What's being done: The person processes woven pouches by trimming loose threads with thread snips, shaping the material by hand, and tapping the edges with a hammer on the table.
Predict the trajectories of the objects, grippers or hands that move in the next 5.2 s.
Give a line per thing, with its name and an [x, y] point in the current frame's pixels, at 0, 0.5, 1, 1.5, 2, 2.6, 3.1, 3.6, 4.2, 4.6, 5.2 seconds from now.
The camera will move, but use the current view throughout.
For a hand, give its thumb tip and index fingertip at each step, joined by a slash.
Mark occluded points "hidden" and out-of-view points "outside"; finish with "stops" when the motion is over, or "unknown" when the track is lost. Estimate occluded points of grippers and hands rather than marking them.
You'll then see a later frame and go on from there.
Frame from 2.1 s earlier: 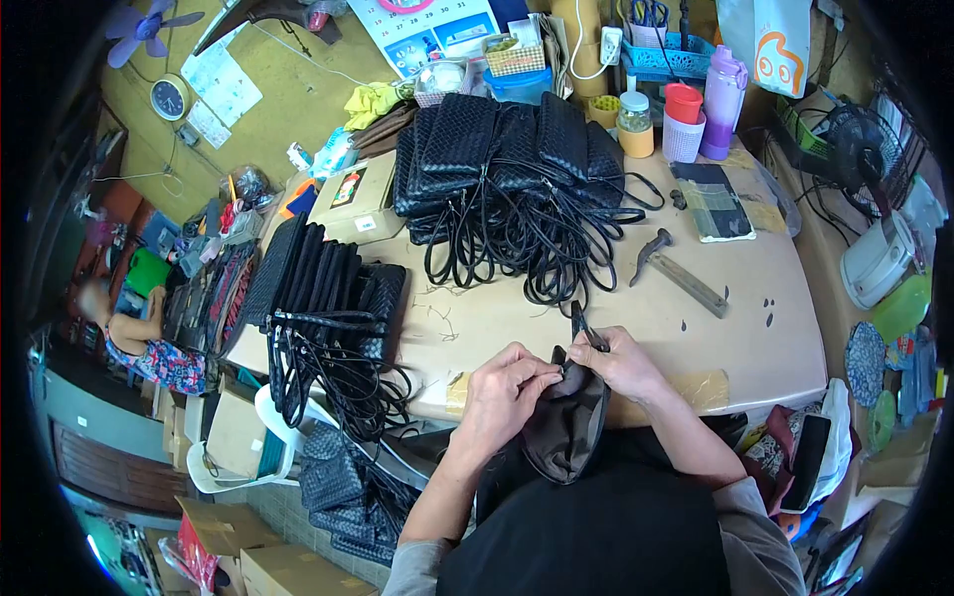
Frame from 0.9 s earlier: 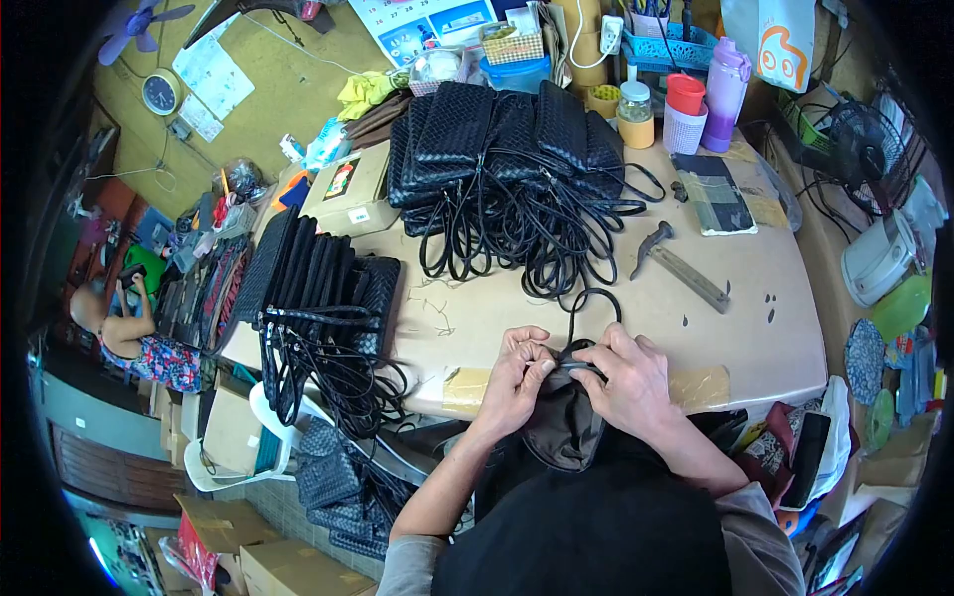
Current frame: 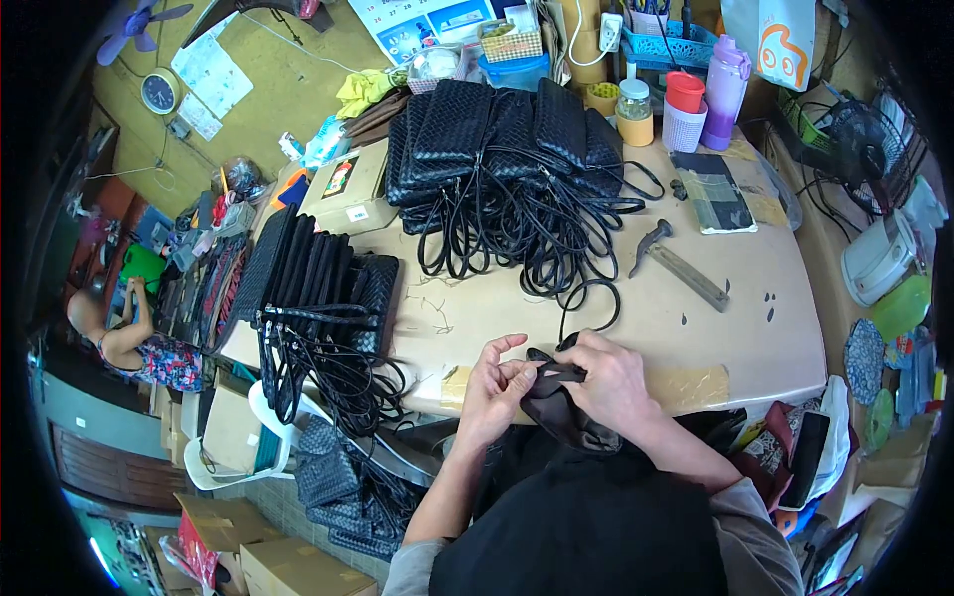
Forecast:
black thread snips: hidden [605, 325] hidden hidden hidden hidden [578, 363] [585, 357] [593, 349] [591, 351] [586, 356]
left hand: [535, 370]/[523, 339] [533, 370]/[532, 348] [529, 357]/[529, 345] [552, 373]/[549, 362] [530, 357]/[534, 364] [500, 350]/[515, 362] [542, 388]/[521, 352] [537, 393]/[528, 358] [427, 342]/[416, 331] [551, 377]/[552, 364] [542, 364]/[535, 363]
right hand: [561, 374]/[563, 359] [571, 339]/[579, 345] [565, 370]/[555, 368] [556, 359]/[564, 353] [565, 380]/[572, 354] [579, 347]/[587, 313] [568, 369]/[561, 352] [564, 376]/[563, 361] [579, 359]/[585, 348] [577, 361]/[587, 348] [573, 368]/[580, 358]

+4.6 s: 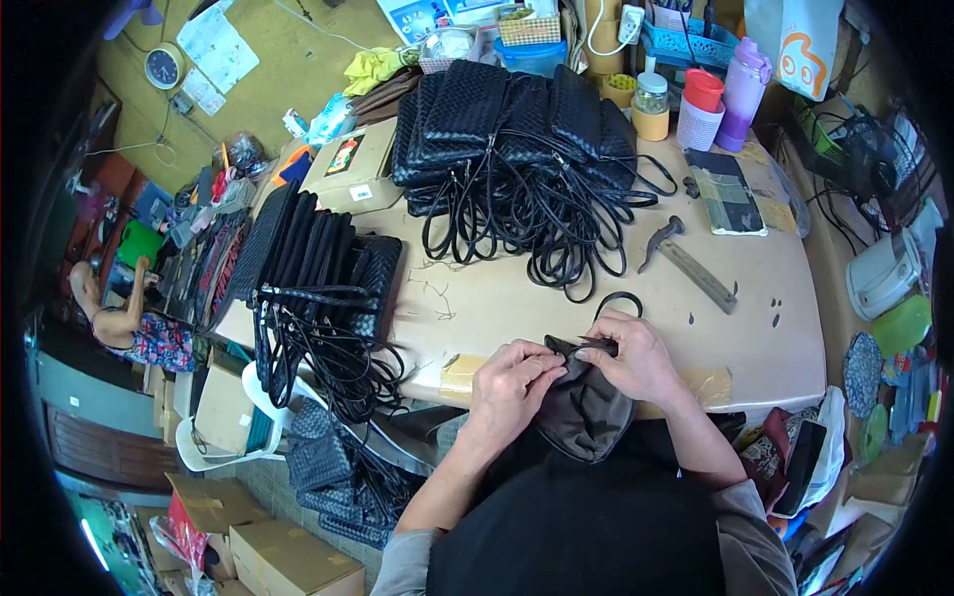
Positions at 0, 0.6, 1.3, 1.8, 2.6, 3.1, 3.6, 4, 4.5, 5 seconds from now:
black woven pouch with strap: [581, 405] [583, 406] [582, 408] [579, 406] [581, 405] [582, 406] [590, 411] [569, 376] [553, 394] [495, 352]
black thread snips: [599, 346] [595, 351] hidden hidden hidden hidden hidden hidden [663, 296] [663, 296]
left hand: [558, 371]/[560, 358] [549, 357]/[541, 356] [555, 381]/[553, 365] [539, 384]/[535, 341] [542, 385]/[543, 341] [543, 384]/[544, 345] [562, 398]/[549, 349] [541, 367]/[542, 336] [506, 357]/[517, 359] [431, 315]/[454, 305]
right hand: [585, 355]/[596, 343] [580, 363]/[589, 353] [600, 366]/[591, 350] [581, 370]/[588, 355] [570, 357]/[579, 358] [592, 361]/[595, 328] [592, 381]/[598, 342] [588, 362]/[616, 349] [640, 322]/[664, 278] [566, 371]/[578, 370]

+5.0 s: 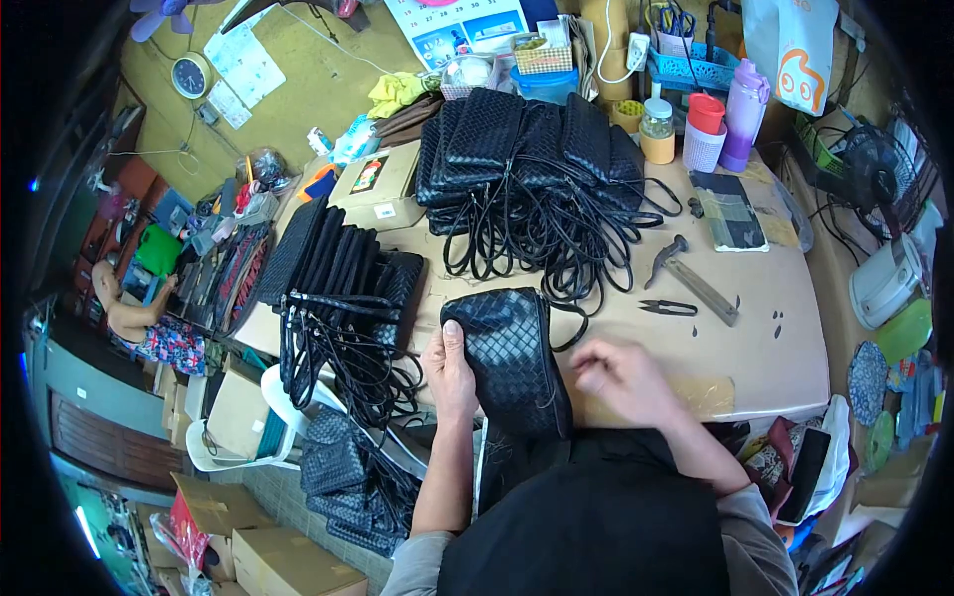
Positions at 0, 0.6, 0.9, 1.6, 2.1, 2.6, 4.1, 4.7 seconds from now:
black woven pouch with strap: [510, 358] [520, 364] [547, 416] [568, 380] [591, 392] [584, 388] [574, 392] [577, 399]
left hand: [452, 322]/[473, 314] [464, 317]/[492, 320] [531, 332]/[552, 328] [520, 416]/[522, 389] [561, 450]/[554, 428] [535, 385]/[524, 345] [529, 360]/[531, 366] [563, 367]/[556, 350]
right hand: [574, 374]/[586, 374] [625, 484]/[603, 475] [572, 360]/[573, 330] [626, 343]/[640, 354] [640, 349]/[658, 359] [634, 355]/[634, 356] [596, 353]/[604, 345] [592, 360]/[587, 353]

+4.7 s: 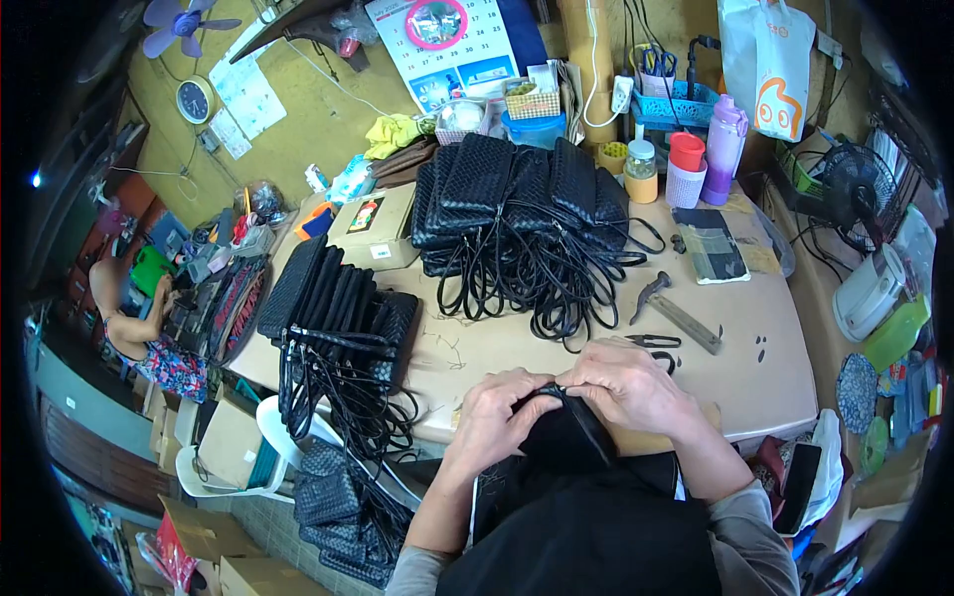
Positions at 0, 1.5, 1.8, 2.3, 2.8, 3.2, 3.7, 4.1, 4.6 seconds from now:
black woven pouch with strap: [566, 428] [541, 434] [534, 403] [548, 419] stops
wooden-handled hammer: [675, 316] [675, 316] [675, 316] [687, 275] [646, 376] [648, 383] [616, 370] [505, 374] [560, 364]
left hand: [553, 398]/[545, 383] [463, 385]/[473, 398] [550, 401]/[542, 363] [610, 446]/[606, 401] [613, 454]/[604, 403] [614, 454]/[603, 403] [575, 456]/[571, 415] stops
right hand: [579, 391]/[574, 385] [636, 424]/[643, 436] [686, 369]/[690, 355] [691, 300]/[701, 298] [656, 393]/[666, 377] [658, 401]/[667, 379] [631, 389]/[637, 367] [522, 388]/[529, 371] [576, 383]/[584, 364]

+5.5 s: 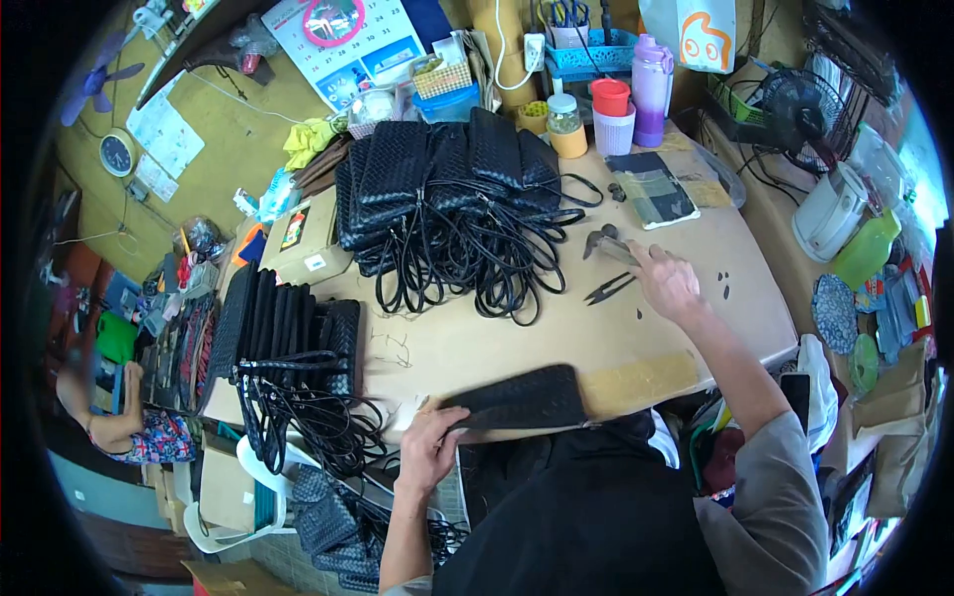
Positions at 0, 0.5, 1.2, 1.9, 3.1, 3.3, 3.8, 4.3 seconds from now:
black woven pouch with strap: [514, 401] [513, 389] [515, 380] [480, 378] [514, 398] [505, 401] [479, 373] [505, 410]
left hand: [463, 432]/[463, 413] [469, 405]/[454, 377] [491, 382]/[485, 389] [464, 383]/[402, 358] [480, 414]/[459, 419] [476, 414]/[459, 410] [471, 417]/[474, 401] [475, 439]/[483, 427]
right hand: [633, 273]/[633, 247] [557, 370]/[559, 351] [524, 342]/[530, 342] [524, 403]/[514, 381] [588, 349]/[584, 329] [571, 350]/[561, 325] [532, 365]/[522, 333] [532, 394]/[528, 372]

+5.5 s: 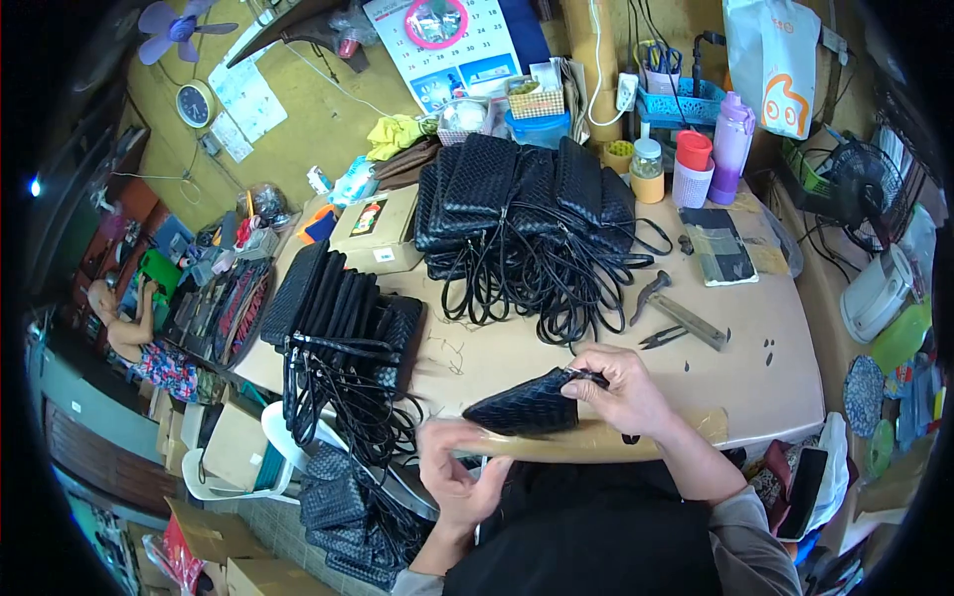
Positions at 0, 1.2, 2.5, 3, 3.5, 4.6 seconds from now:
black woven pouch with strap: [529, 405] [262, 279] [291, 295] stops
black thread snips: [663, 337] [663, 337] [663, 337] [659, 341] [713, 306] [601, 426]
black woven pouch with strap: [578, 179] [578, 179] [578, 179] [592, 170] [598, 375] [558, 436]
left hand: [498, 452]/[480, 431] [253, 333]/[213, 304] [530, 196]/[528, 186] [570, 183]/[556, 172] [525, 377]/[518, 357] [536, 387]/[541, 382]
right hand: [562, 392]/[568, 381] [563, 417]/[557, 408] unknown

